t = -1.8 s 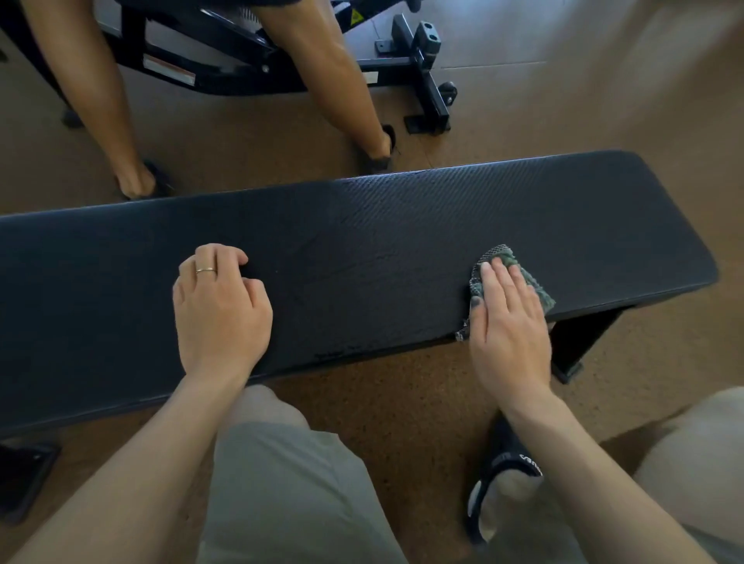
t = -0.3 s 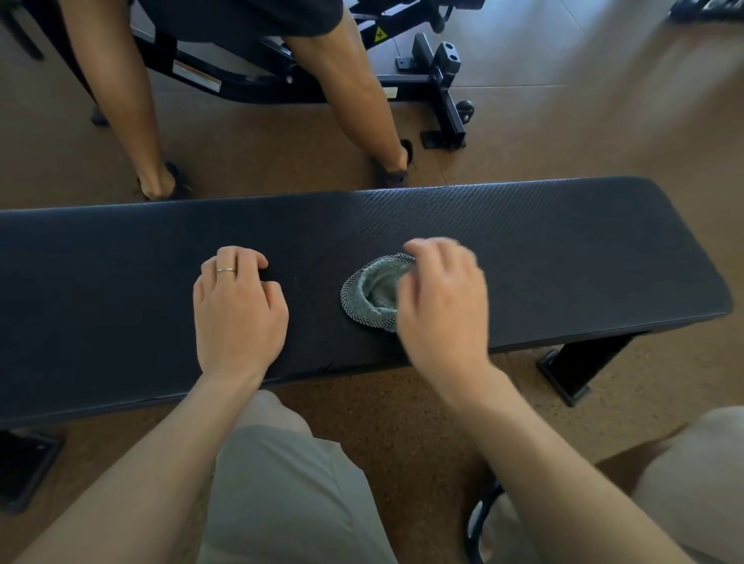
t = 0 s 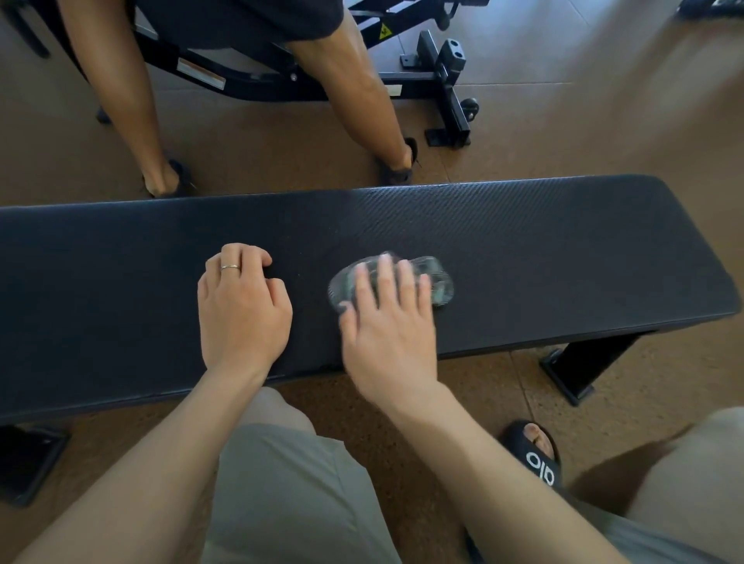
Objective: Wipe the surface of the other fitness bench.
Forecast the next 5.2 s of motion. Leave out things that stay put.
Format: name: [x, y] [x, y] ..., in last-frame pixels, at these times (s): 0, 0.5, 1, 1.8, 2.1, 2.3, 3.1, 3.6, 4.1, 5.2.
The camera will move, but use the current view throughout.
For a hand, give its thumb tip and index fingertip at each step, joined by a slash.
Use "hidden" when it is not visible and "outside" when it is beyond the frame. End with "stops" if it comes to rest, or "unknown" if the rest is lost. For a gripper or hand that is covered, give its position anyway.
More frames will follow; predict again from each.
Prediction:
gray-green towel: [391, 279] [412, 307] [421, 319] [425, 259] [327, 244] [372, 218] [394, 198] [369, 200] [276, 233] [241, 307]
left hand: [264, 283]/[264, 268] [262, 285]/[264, 270] [262, 284]/[263, 268] [261, 282]/[263, 268] [258, 283]/[260, 268] [277, 287]/[269, 265] [294, 310]/[293, 286] [292, 312]/[292, 287] [132, 342]/[117, 320] [128, 351]/[117, 323]
right hand: [348, 303]/[363, 264] [380, 340]/[382, 299] [386, 353]/[392, 310] [411, 283]/[405, 249] [298, 284]/[282, 253] [371, 236]/[355, 210] [380, 214]/[360, 192] [365, 215]/[344, 197] [285, 252]/[252, 240] [251, 334]/[236, 323]

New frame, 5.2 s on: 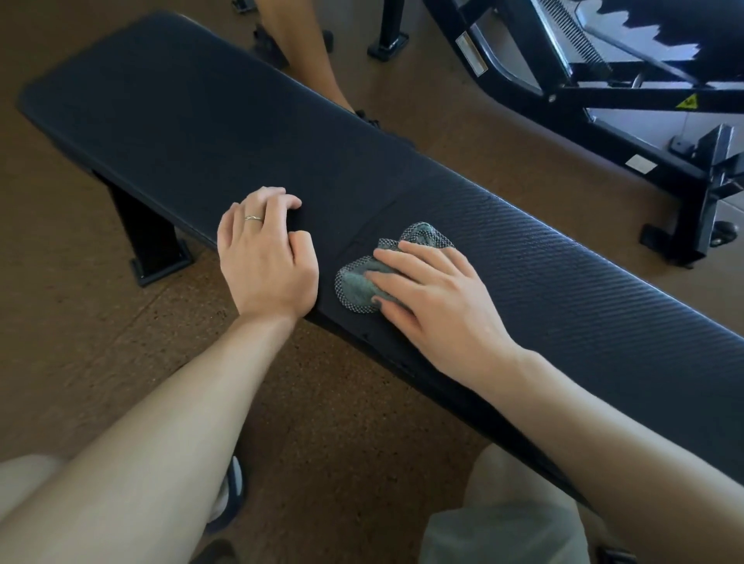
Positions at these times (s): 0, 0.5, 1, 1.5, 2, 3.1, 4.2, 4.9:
gray-green towel: [389, 266] [400, 276] [374, 288] [477, 323] [448, 335] [345, 244] [358, 171] [375, 178]
left hand: [285, 235]/[292, 208] [287, 236]/[292, 209] [289, 234]/[294, 208] [288, 235]/[293, 207] [286, 235]/[291, 207] [257, 187]/[264, 191] stops
right hand: [381, 296]/[373, 276] [435, 221]/[437, 180] [340, 334]/[345, 275] [461, 325]/[481, 277] [413, 344]/[439, 289] [310, 231]/[351, 197] [359, 139]/[383, 122] [381, 145]/[409, 124]

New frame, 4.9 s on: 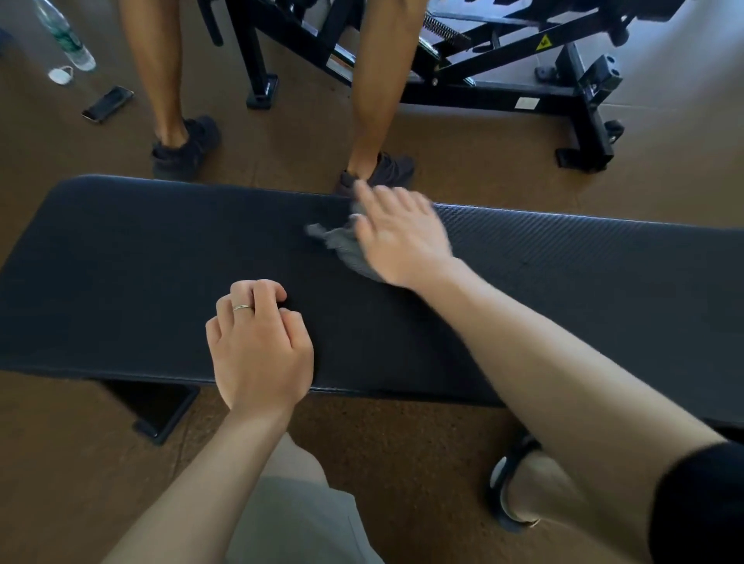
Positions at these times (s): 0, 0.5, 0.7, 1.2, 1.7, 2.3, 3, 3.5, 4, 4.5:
gray-green towel: [366, 241] [353, 290] [428, 257] [411, 331] [339, 340] [303, 339] [264, 298] [417, 242] [307, 230] [194, 218]
left hand: [278, 313]/[280, 304] [272, 309]/[280, 302] [230, 298]/[237, 301] [202, 308]/[212, 313] [196, 308]/[211, 313] [189, 306]/[207, 311] [180, 307]/[197, 311] [185, 312]/[196, 315] [187, 311]/[200, 314] [33, 327]/[17, 315]
right hand: [362, 212]/[370, 179] [323, 304]/[321, 256] [416, 251]/[422, 214] [388, 337]/[391, 287] [311, 361]/[310, 304] [265, 359]/[266, 303] [227, 305]/[214, 264] [406, 211]/[408, 195] [295, 199]/[302, 180] [162, 216]/[184, 176]

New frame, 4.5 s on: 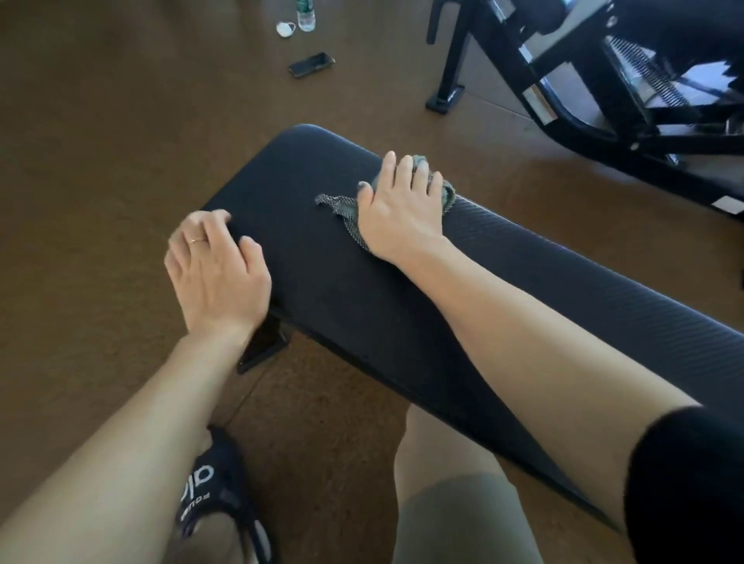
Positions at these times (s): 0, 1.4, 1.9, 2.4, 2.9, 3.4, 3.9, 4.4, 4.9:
gray-green towel: [389, 200] [381, 302] [361, 304] [291, 272] [217, 221] [282, 180] [255, 219] [231, 218] [313, 154]
left hand: [241, 243]/[229, 225] [231, 236]/[222, 218] [197, 241]/[191, 229] [160, 247]/[209, 229] [153, 253]/[201, 234] [184, 238]/[189, 238] [189, 243]/[188, 236] [193, 250]/[185, 243] [192, 249]/[188, 237]
right hand: [369, 188]/[398, 159] [342, 347]/[348, 292] [341, 357]/[333, 297] [288, 322]/[255, 265] [187, 256]/[188, 230] [264, 145]/[276, 131] [222, 221]/[225, 179] [202, 191]/[224, 190] [312, 119]/[333, 134]

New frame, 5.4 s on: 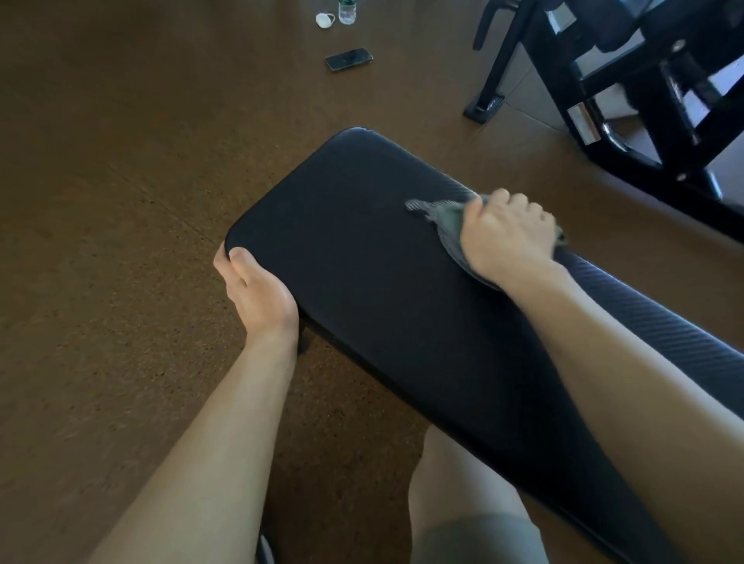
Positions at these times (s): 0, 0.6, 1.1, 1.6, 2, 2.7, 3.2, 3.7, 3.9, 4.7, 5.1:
gray-green towel: [477, 235] [358, 262] [330, 233] [463, 240] [384, 319] [287, 190] [321, 273] [270, 223] [282, 206] [371, 251] [380, 335]
left hand: [235, 254]/[226, 240] [234, 254]/[226, 240] [231, 254]/[227, 240] [235, 255]/[228, 240] [243, 256]/[233, 241] [207, 248]/[256, 240] [213, 257]/[255, 236] [214, 231]/[236, 242] [225, 249]/[211, 252] [229, 240]/[277, 242] [222, 243]/[260, 242]
right hand: [477, 194]/[500, 206] [337, 252]/[342, 203] [315, 225]/[309, 187] [441, 222]/[471, 198] [360, 359]/[356, 298] [213, 228]/[238, 237] [314, 328]/[284, 268] [250, 178]/[286, 202] [276, 156]/[309, 185] [380, 229]/[415, 195] [387, 345]/[406, 284]

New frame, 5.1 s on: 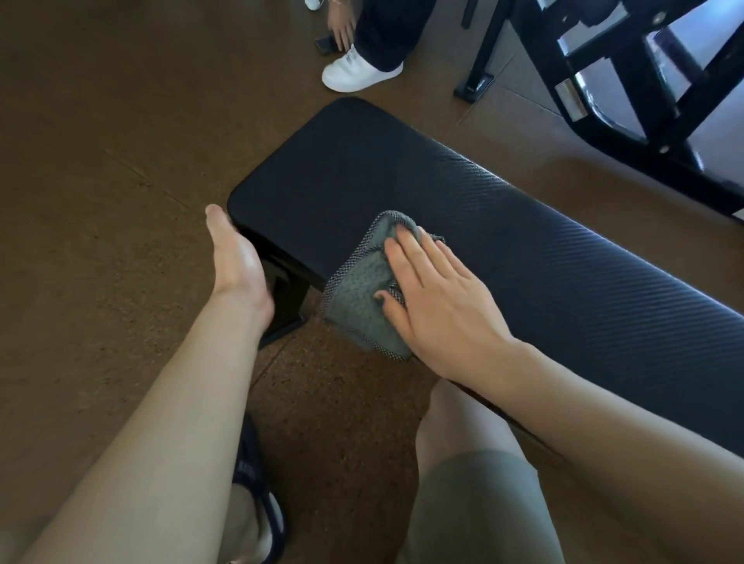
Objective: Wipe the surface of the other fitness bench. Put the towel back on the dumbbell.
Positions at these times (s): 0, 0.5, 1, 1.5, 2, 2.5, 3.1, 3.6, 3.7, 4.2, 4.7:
gray-green towel: [374, 285] [435, 322] [364, 271] [345, 248] [576, 264] [377, 270] [681, 387] [499, 295] [506, 283] outside hidden
left hand: [224, 204]/[259, 207] [252, 212]/[229, 222] [256, 203]/[238, 214] [265, 210]/[226, 228] [271, 214]/[230, 230] [265, 212]/[235, 231] [489, 270]/[458, 222] [499, 275]/[488, 280] [516, 274]/[502, 277] outside unknown
right hand: [381, 291]/[397, 239] [438, 370]/[447, 301] [367, 315]/[373, 248] [332, 257]/[345, 204] [568, 256]/[607, 231] [367, 310]/[377, 249] [689, 383]/[725, 350] [490, 292]/[497, 259] [504, 284]/[497, 269] outside unknown

